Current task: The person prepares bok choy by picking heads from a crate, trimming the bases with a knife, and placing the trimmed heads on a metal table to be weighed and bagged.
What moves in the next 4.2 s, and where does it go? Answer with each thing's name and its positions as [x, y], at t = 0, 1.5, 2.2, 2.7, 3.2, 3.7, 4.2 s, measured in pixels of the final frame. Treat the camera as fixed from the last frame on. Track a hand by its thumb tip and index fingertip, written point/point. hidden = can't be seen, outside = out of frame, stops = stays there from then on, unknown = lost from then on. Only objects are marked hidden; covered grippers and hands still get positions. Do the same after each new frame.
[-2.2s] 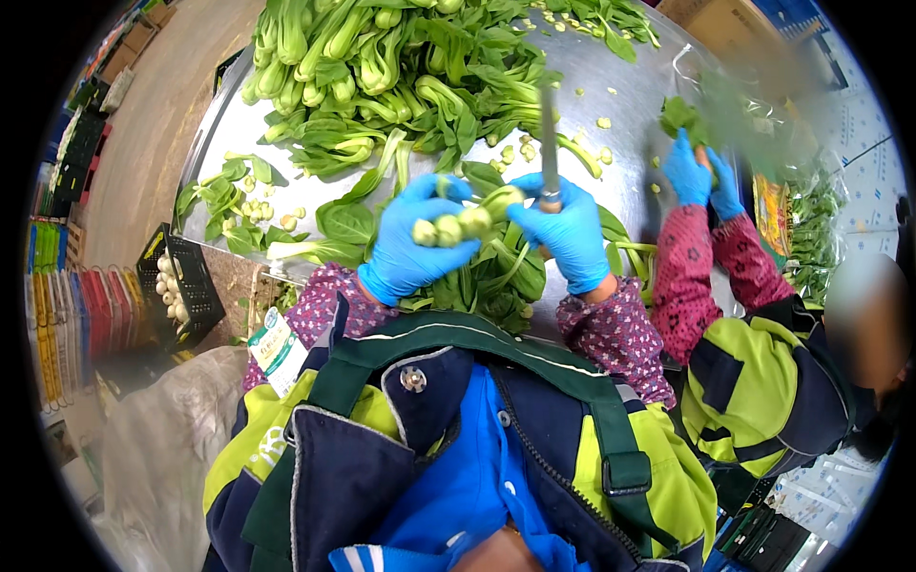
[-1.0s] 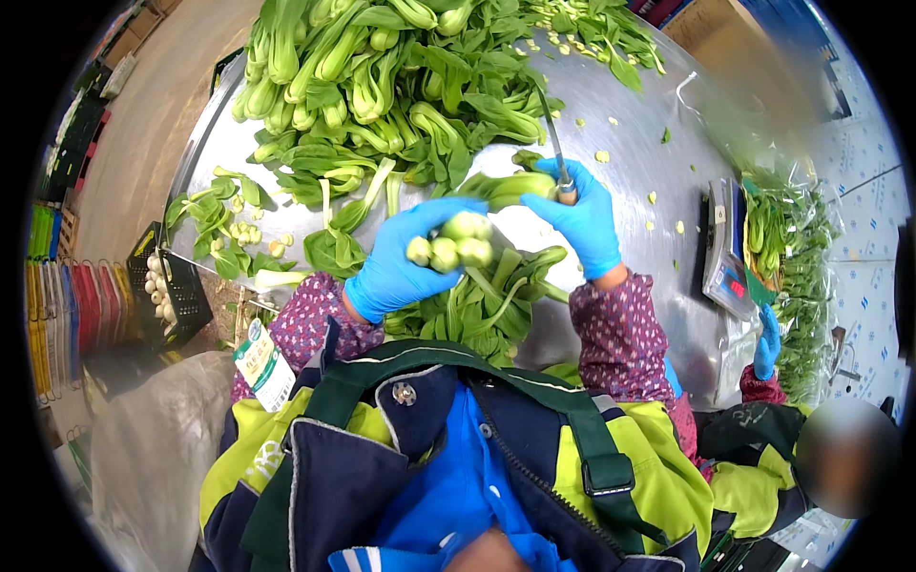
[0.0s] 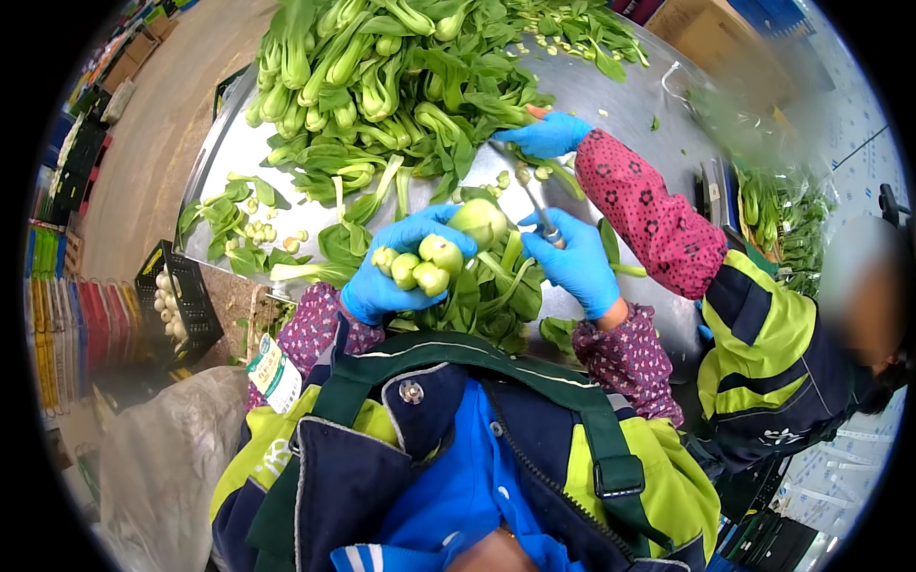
knife with wooden handle: [538, 209] [656, 291] [578, 248] [462, 203] [493, 225] [454, 185] [503, 100]
bunch of bok choy: [426, 263] [676, 180] [654, 197] [654, 197] hidden hidden hidden
bunch of bok choy: hidden [495, 127] [436, 115] [423, 208] [415, 226] [390, 193] [363, 173]
left hand: [447, 294]/[466, 248] [654, 270]/[695, 244] [441, 134]/[415, 110] [448, 220]/[439, 184] [443, 240]/[430, 204] [397, 210]/[397, 179] [402, 174]/[392, 146]
right hand: [523, 245]/[522, 219] [615, 303]/[616, 300] [542, 279]/[541, 272] [499, 232]/[496, 202] [497, 235]/[493, 216] [449, 225]/[449, 204] [476, 132]/[492, 119]

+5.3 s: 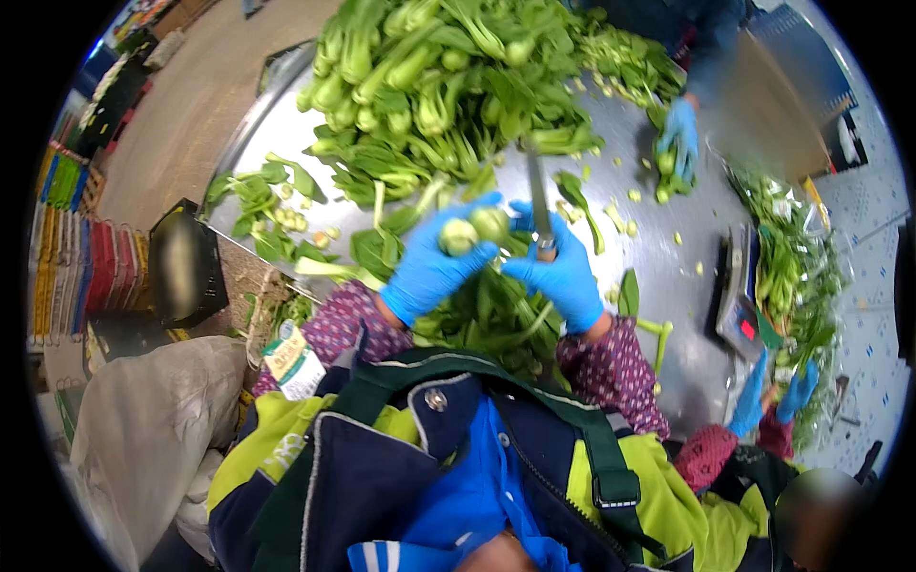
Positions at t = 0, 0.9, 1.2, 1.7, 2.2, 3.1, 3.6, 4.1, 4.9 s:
knife with wooden handle: [540, 203] [502, 233] [503, 145] [535, 105] [486, 226] [481, 238] [535, 233] [513, 194] [546, 77]
bunch of bok choy: [469, 233] [461, 260] [338, 189] [407, 221] [430, 258] [433, 284] [467, 299] [444, 249] [396, 216]
left hand: [495, 255]/[491, 222] [467, 266]/[473, 228] [383, 203]/[373, 169] [433, 229]/[440, 199] [471, 280]/[464, 246] [473, 295]/[471, 276] [482, 300]/[488, 275] [469, 274]/[470, 235] [433, 227]/[435, 192]
right hand: [514, 261]/[523, 228] [493, 260]/[494, 241] [474, 165]/[495, 136] [497, 144]/[501, 137] [519, 258]/[515, 224] [513, 274]/[511, 254] [508, 259]/[513, 235] [491, 239]/[500, 229] [512, 98]/[518, 81]

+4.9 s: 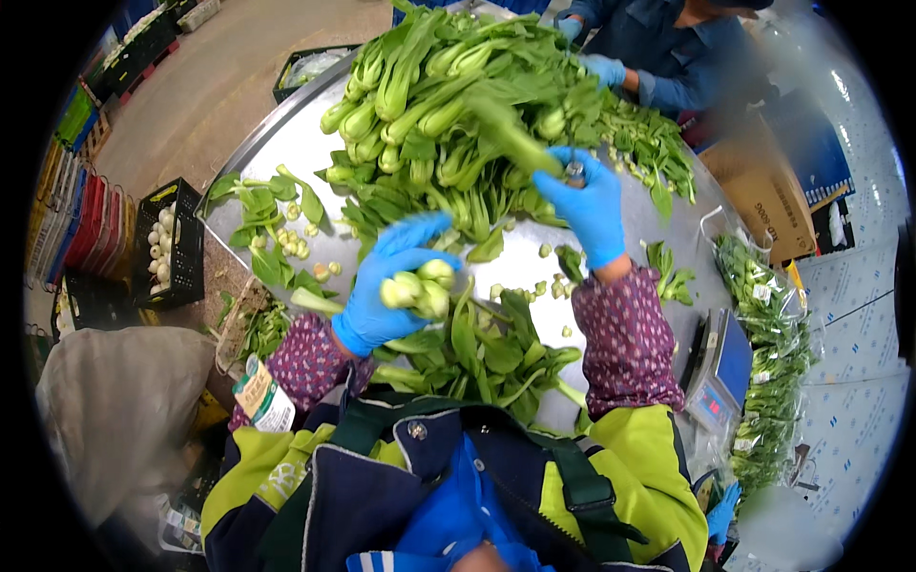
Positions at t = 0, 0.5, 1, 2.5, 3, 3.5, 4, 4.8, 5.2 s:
knife with wooden handle: [574, 160] [483, 297] [548, 282] [528, 242] [523, 290] [479, 303] [530, 288] [578, 284] [594, 303]
bunch of bok choy: [419, 290] [434, 344] [409, 325] [397, 268] [437, 297] [452, 367] [456, 377] [463, 294] [480, 291]
left hand: [445, 296]/[453, 262] [467, 347]/[477, 300] [446, 346]/[460, 300] [419, 292]/[425, 255] [459, 323]/[473, 286] [471, 350]/[493, 320] [478, 370]/[498, 337] [483, 301]/[487, 265] [477, 291]/[483, 262]
right hand: [538, 176]/[545, 157] [514, 324]/[515, 280] [536, 286]/[535, 279] [511, 246]/[525, 247] [493, 315]/[497, 298] [516, 332]/[511, 303] [506, 324]/[511, 295] [559, 314]/[530, 300] [557, 336]/[553, 322]

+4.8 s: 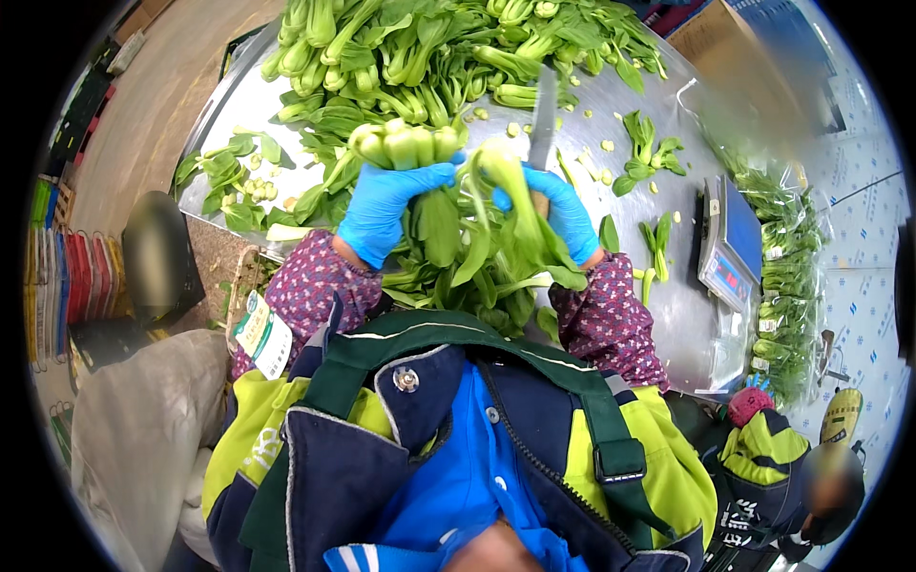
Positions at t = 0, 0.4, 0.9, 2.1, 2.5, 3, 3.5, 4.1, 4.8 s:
knife with wooden handle: [541, 136] [567, 157] [642, 205] [655, 324] [585, 317] [471, 284] hidden hidden [215, 248]
bunch of bok choy: [408, 152] [433, 156] [575, 173] [686, 223] [686, 223] hidden hidden hidden hidden
pile of loose bok choy leaves: [465, 279] [465, 279] [465, 279] [503, 269] [497, 275] [408, 246] [418, 251] [391, 253] [267, 286]
left hand: [443, 170]/[441, 139] [440, 171]/[439, 142] [574, 208]/[572, 178] [572, 312]/[594, 291] [454, 264]/[468, 254] [304, 191]/[319, 191] [327, 233]/[328, 208] [352, 244]/[325, 204] [231, 290]/[237, 278]
right hand: [528, 169]/[496, 165] [534, 196]/[529, 187] [598, 220]/[606, 213] [617, 322]/[619, 313] [568, 323]/[588, 297] [468, 291]/[479, 270] [482, 269]/[495, 232] [405, 274]/[403, 210] [231, 282]/[228, 243]

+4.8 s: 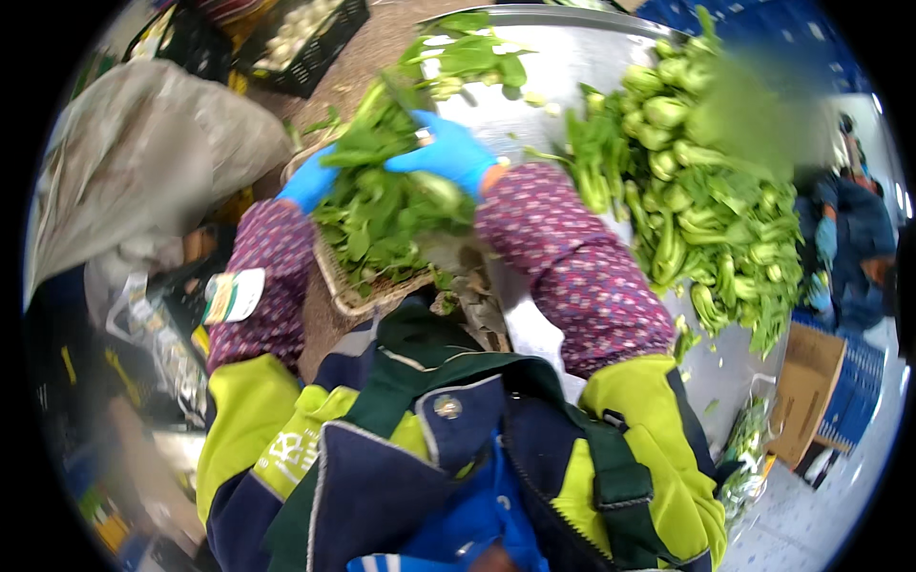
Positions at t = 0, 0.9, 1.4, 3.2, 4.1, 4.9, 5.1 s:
knife with wooden handle: [406, 109] [647, 322] [631, 329] [684, 327] [707, 319] [708, 346] [608, 350]
pile of loose bok choy leaves: [386, 179] [409, 175] stops
bunch of bok choy: hidden [628, 236] [640, 330] [663, 304] [642, 344] [624, 331] [613, 273]
small bok choy head: hidden hidden hidden [622, 385] [622, 385] [622, 385] [589, 332]
left hand: [353, 148]/[364, 139] [621, 248]/[627, 228] [632, 350]/[641, 325] [658, 331]/[678, 300] [678, 331]/[676, 306] [641, 326]/[646, 301] [639, 278]/[643, 260]
right hand: [396, 164]/[413, 115] [632, 330]/[638, 322] [634, 357]/[653, 335] [670, 323]/[660, 326] [670, 353]/[677, 322] [668, 352]/[672, 330] [594, 367]/[611, 360]

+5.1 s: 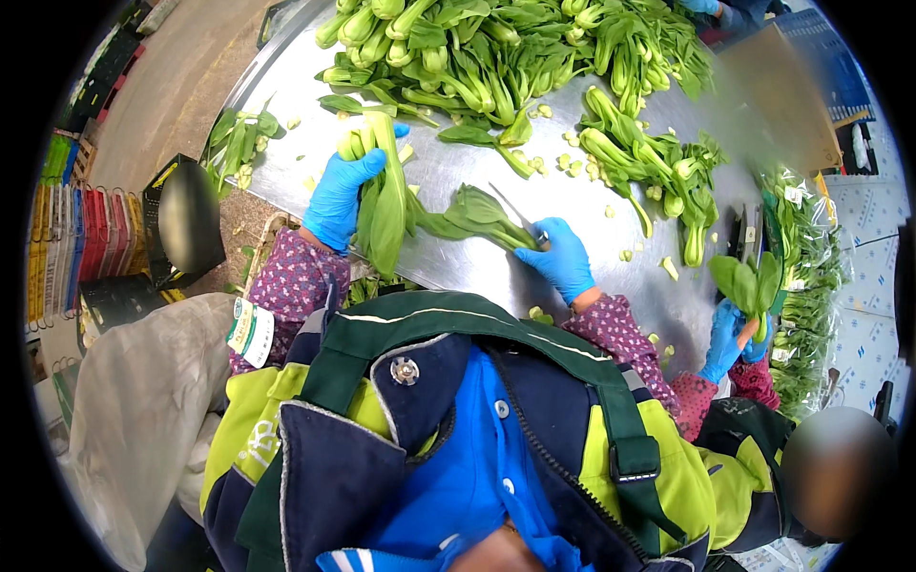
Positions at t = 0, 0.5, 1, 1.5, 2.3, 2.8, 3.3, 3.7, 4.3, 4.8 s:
knife with wooden handle: [520, 216] [559, 152] [520, 187] [535, 139] [467, 131] outside [445, 47] [470, 104] [525, 156] [617, 116]
bunch of bok choy: [375, 179] [463, 223] [440, 234] [400, 189] [332, 178] [355, 169] [389, 144] [411, 176] [421, 214] [386, 181]
small bok choy head: [484, 220] [481, 165] [476, 193] [451, 194] [428, 153] hidden hidden hidden hidden hidden
large bok choy head: hidden hidden hidden hidden hidden outside [407, 68] [413, 130] [432, 169] [520, 175]
left hand: [388, 160]/[404, 138] [482, 242]/[489, 205] [463, 262]/[466, 222] [431, 208]/[427, 173] [336, 170]/[341, 125] [347, 153]/[360, 121] [395, 159]/[393, 67] [422, 205]/[417, 106] [422, 236]/[423, 147] [419, 210]/[430, 139]
right hand: [519, 242]/[536, 221] [531, 185]/[535, 178] [523, 209]/[514, 199] [496, 184]/[498, 180] [448, 176]/[446, 164] [390, 7]/[416, 3] [425, 62]/[433, 92] [476, 132]/[485, 103] [520, 174]/[517, 155] [555, 153]/[563, 135]

